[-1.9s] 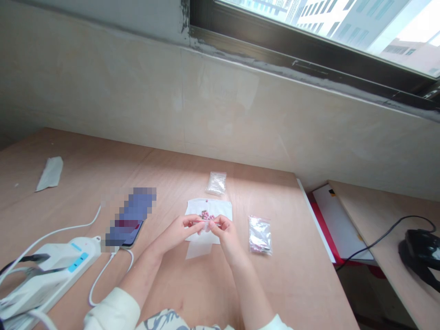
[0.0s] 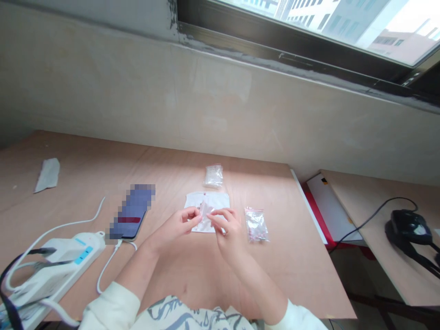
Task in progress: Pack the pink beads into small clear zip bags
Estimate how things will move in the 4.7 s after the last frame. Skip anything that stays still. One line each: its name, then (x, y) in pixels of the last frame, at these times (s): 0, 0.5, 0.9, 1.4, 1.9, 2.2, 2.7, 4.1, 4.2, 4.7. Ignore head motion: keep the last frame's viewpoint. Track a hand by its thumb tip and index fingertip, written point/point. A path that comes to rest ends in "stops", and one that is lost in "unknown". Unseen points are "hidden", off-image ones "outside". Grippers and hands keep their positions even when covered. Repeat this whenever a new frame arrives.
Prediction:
small clear zip bag: (205, 217) (196, 221) (199, 214) (196, 216) (189, 218) (192, 215) (195, 213) (200, 225) stops
left hand: (205, 216)/(198, 225) (200, 222)/(189, 229) (194, 212)/(186, 219) (185, 211)/(187, 218) (179, 215)/(178, 220) (182, 209)/(180, 217) (188, 204)/(183, 214) (199, 207)/(199, 214) (201, 207)/(199, 215) (196, 207)/(194, 214)
right hand: (217, 222)/(205, 218) (198, 215)/(201, 223) (205, 216)/(209, 220) (203, 215)/(199, 211) (201, 217)/(205, 222) (203, 216)/(206, 220) (204, 215)/(206, 218) (213, 211)/(210, 207) (213, 211)/(212, 211) (210, 209)/(210, 213)

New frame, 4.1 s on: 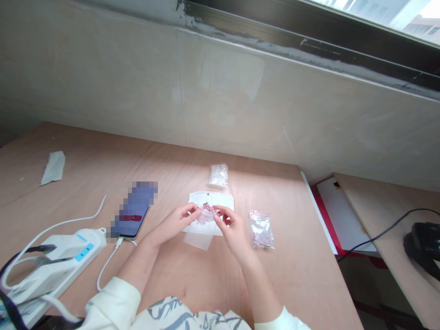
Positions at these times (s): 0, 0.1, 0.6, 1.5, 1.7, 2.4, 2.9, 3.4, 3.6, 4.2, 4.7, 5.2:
small clear zip bag: (201, 229) (200, 230) (201, 226) (201, 226) (204, 221) (218, 175) stops
small clear zip bag: (261, 229) (261, 229) (261, 229) (261, 229) (261, 229) (261, 229) (260, 224) (229, 218) (203, 217) (189, 214) (192, 199) (193, 200)
left hand: (201, 211)/(201, 217) (203, 211)/(201, 219) (198, 210)/(196, 217) (200, 208)/(195, 217) (195, 201)/(194, 209) (194, 211)/(191, 218) (195, 213)/(193, 218) (206, 211)/(204, 221) (206, 213)/(198, 222) (203, 222)/(188, 225) (201, 211)/(196, 220) (200, 210)/(193, 218)
right hand: (216, 215)/(213, 210) (216, 216)/(215, 214) (213, 213)/(213, 217) (206, 211)/(208, 216) (207, 214)/(211, 218) (247, 202)/(254, 199) (254, 226)/(257, 225) (233, 224)/(225, 221) (211, 227)/(203, 222) (197, 213)/(202, 222) (197, 203)/(202, 211) (201, 203)/(203, 211)

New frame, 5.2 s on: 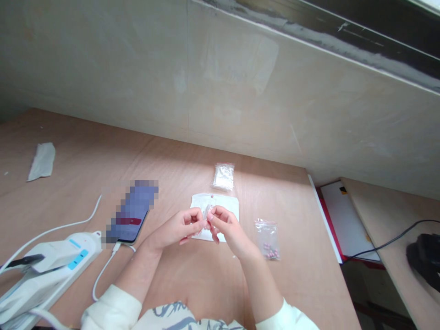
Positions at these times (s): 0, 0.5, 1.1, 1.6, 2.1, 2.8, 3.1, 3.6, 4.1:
small clear zip bag: (206, 220) (209, 227) (207, 234) (209, 229) (200, 226) (200, 223) (203, 221) (218, 220) (210, 238)
left hand: (207, 221)/(199, 228) (210, 228)/(200, 234) (204, 218)/(197, 228) (206, 223)/(202, 233) (189, 218)/(185, 225) (191, 212)/(185, 220) (194, 212)/(189, 220) (196, 233)/(196, 234) (206, 219)/(205, 225)
right hand: (209, 213)/(211, 221) (210, 220)/(212, 231) (214, 223)/(218, 230) (211, 222)/(207, 218) (212, 216)/(215, 220) (208, 222)/(211, 227) (209, 223)/(212, 226) (229, 218)/(224, 215) (222, 222)/(222, 223)

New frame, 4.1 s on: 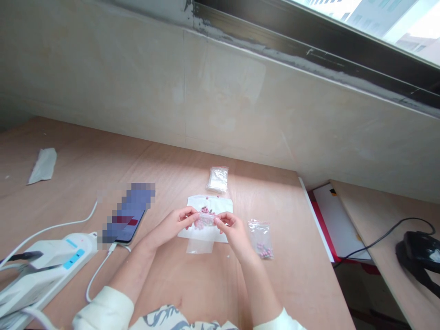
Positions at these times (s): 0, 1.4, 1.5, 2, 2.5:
small clear zip bag: (203, 233) (206, 214) (219, 187) (217, 176) (217, 176)
left hand: (199, 216)/(199, 223) (193, 203)/(194, 210) (190, 204)/(188, 213) (188, 212)/(187, 218) (188, 213)/(188, 218)
right hand: (215, 219)/(215, 221) (211, 209)/(212, 216) (218, 193)/(218, 198) (221, 197)/(222, 196) (219, 202)/(218, 202)

